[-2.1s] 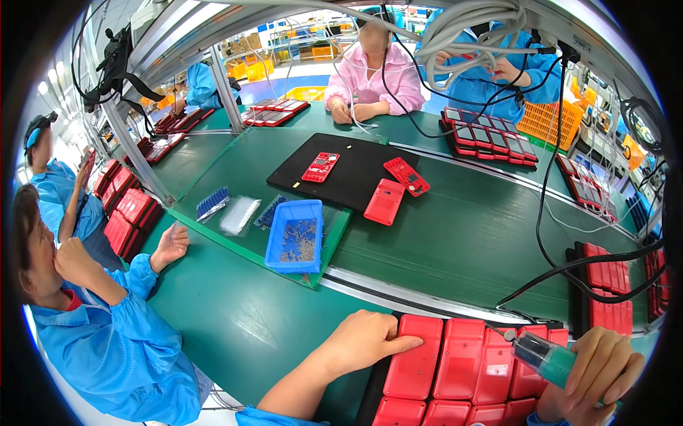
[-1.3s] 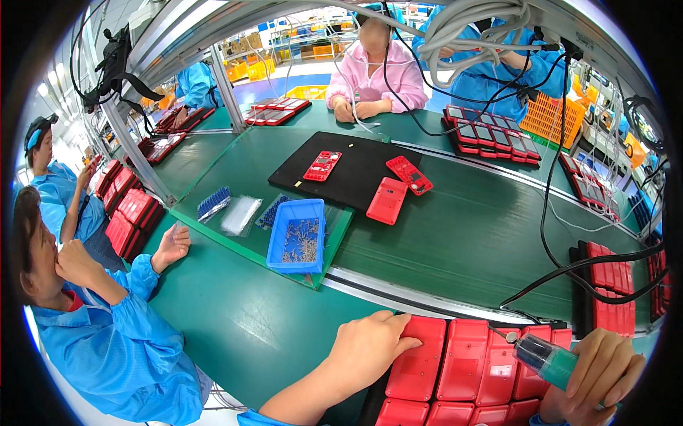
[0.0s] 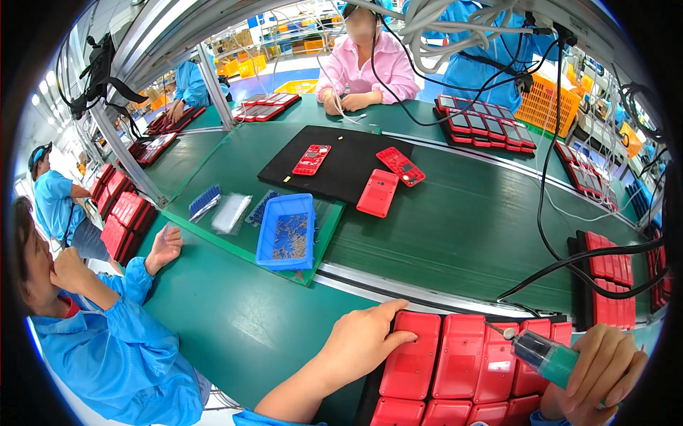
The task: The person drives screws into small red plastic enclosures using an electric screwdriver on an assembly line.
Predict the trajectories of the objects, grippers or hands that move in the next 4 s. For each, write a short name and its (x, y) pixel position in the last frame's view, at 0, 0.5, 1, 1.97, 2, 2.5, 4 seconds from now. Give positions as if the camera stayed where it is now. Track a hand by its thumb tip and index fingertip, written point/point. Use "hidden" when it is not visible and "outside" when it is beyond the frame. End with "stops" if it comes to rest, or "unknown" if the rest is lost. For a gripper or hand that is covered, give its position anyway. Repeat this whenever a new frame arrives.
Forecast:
green electric screwdriver: (571, 368) (569, 367) (568, 368) hidden hidden hidden (595, 409)
left hand: (415, 332)/(403, 313) (340, 280)/(343, 283) (348, 277)/(355, 270) (342, 261)/(360, 270) (340, 260)/(358, 269) (275, 337)/(295, 343) outside

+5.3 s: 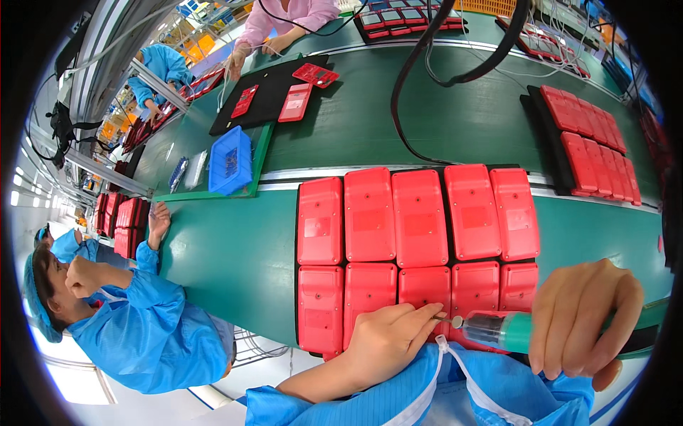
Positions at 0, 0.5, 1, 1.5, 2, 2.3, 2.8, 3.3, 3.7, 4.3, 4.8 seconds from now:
green electric screwdriver: (550, 333) (546, 330) (411, 299) (377, 304) (370, 288) (378, 223) (402, 227) outside outside outside outside
left hand: (430, 320)/(436, 303) (351, 311)/(370, 295) (316, 317)/(311, 293) (326, 313)/(352, 283) unknown
right hand: (588, 387)/(591, 360) (593, 410)/(582, 377) (386, 358)/(404, 295) (323, 349)/(368, 303) (315, 340)/(347, 295) (317, 275)/(364, 251) (331, 268)/(358, 252) outside outside outside outside

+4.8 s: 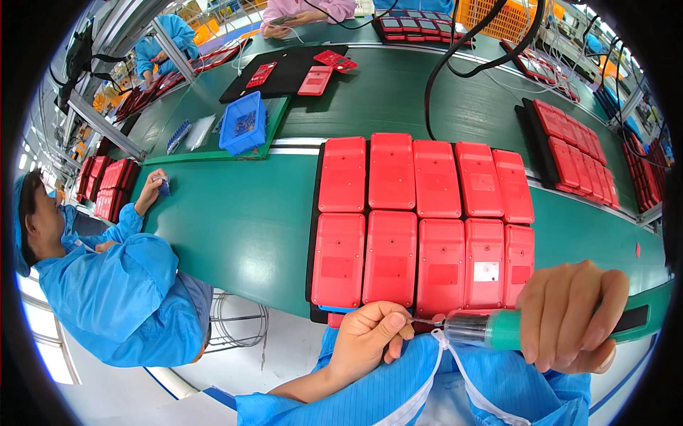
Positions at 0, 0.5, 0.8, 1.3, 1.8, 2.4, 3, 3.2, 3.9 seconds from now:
green electric screwdriver: (550, 327) (546, 325) (541, 342) (490, 297) (474, 298) (450, 285) (452, 277) (458, 295) (548, 309)
left hand: (396, 313)/(407, 317) (398, 313)/(409, 320) (396, 314)/(410, 318) (393, 319)/(387, 290) (394, 319)/(390, 289) (392, 320)/(390, 289) (395, 324)/(388, 302) (388, 337)/(387, 325) (411, 331)/(415, 316)
right hand: (602, 358)/(594, 331) (601, 358)/(587, 334) (583, 385)/(571, 355) (508, 357)/(511, 309) (493, 368)/(492, 323) (461, 362)/(454, 319) (420, 319)/(431, 289) (441, 333)/(450, 299) (598, 338)/(603, 308)

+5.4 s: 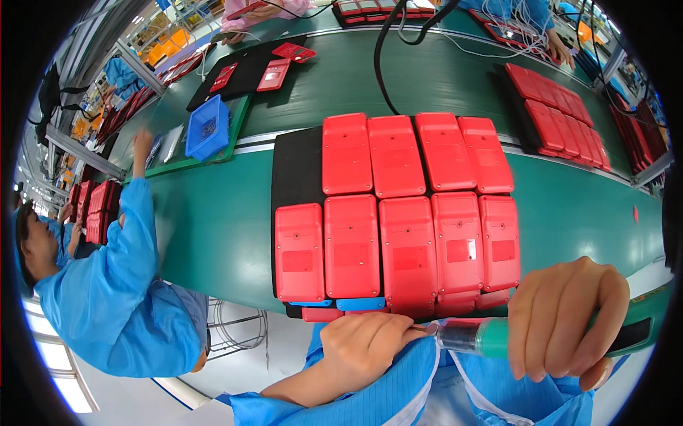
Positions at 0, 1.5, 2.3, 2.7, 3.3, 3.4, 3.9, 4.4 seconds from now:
green electric screwdriver: (544, 337) (604, 233) (601, 257) (601, 253) (581, 253) (582, 256) (587, 266) (626, 99)
left hand: (419, 331)/(404, 321) (418, 300)/(415, 264) (429, 364)/(446, 353) (436, 321)/(453, 296) (435, 313)/(449, 288) (436, 315)/(450, 290) (434, 308)/(454, 280) (408, 307)/(409, 270)
right hand: (582, 384)/(580, 359) (649, 271)/(642, 243) (638, 293)/(629, 268) (623, 289)/(607, 259) (585, 313)/(581, 274) (578, 319)/(577, 278) (539, 313)/(552, 280) unknown

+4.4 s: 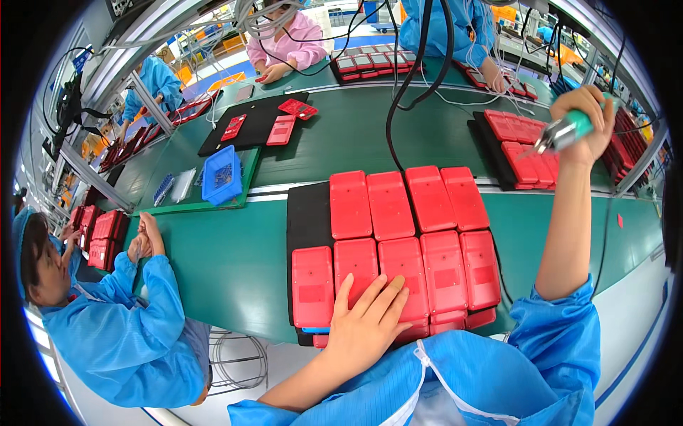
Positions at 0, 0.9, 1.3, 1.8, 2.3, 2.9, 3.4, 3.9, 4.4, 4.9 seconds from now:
green electric screwdriver: (576, 124) (502, 314) (499, 315) (499, 314) (494, 312) (494, 318) (498, 317) (488, 288) (475, 317) (472, 334)
left hand: (405, 325)/(403, 293) (416, 321)/(407, 287) stops
right hand: (613, 103)/(604, 105) (531, 350)/(531, 320) (524, 357)/(523, 328) (522, 358)/(522, 327) (520, 357)/(519, 327) (517, 365)/(513, 333) (514, 365)/(511, 349) (510, 338)/(500, 331) (465, 367)/(469, 350) (433, 373)/(442, 356)

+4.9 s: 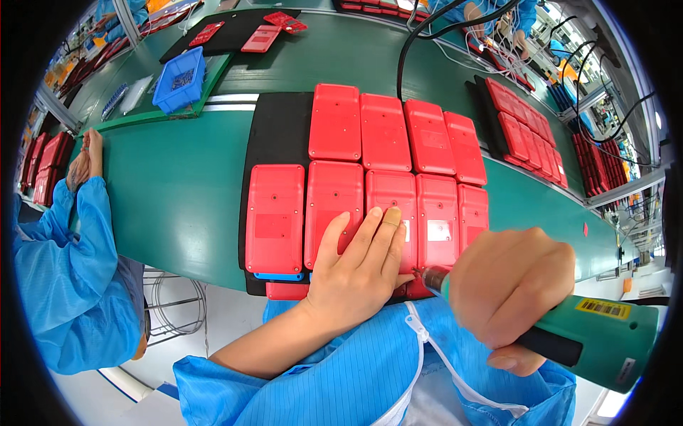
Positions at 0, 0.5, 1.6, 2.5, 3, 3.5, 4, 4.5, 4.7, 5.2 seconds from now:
green electric screwdriver: (534, 316) (551, 289) (398, 268) (351, 282) (296, 341) (352, 367) (259, 271) (451, 221) (493, 189) (505, 166)
left hand: (406, 270)/(395, 232) (375, 289)/(368, 244) (298, 280)/(286, 241) (301, 276)/(291, 240) (301, 269)/(288, 239) (300, 266)/(286, 236) (302, 268)/(289, 238) (311, 281)/(295, 236) (282, 230)/(247, 175) (283, 233)/(265, 175)
right hand: (477, 366)/(490, 343) (526, 341)/(538, 314) (460, 377)/(441, 313) (393, 392)/(386, 338) (298, 419)/(292, 388) (291, 386)/(300, 360) (201, 291)/(277, 230) (509, 319)/(504, 227) (608, 205)/(582, 187) (571, 136)/(562, 152)

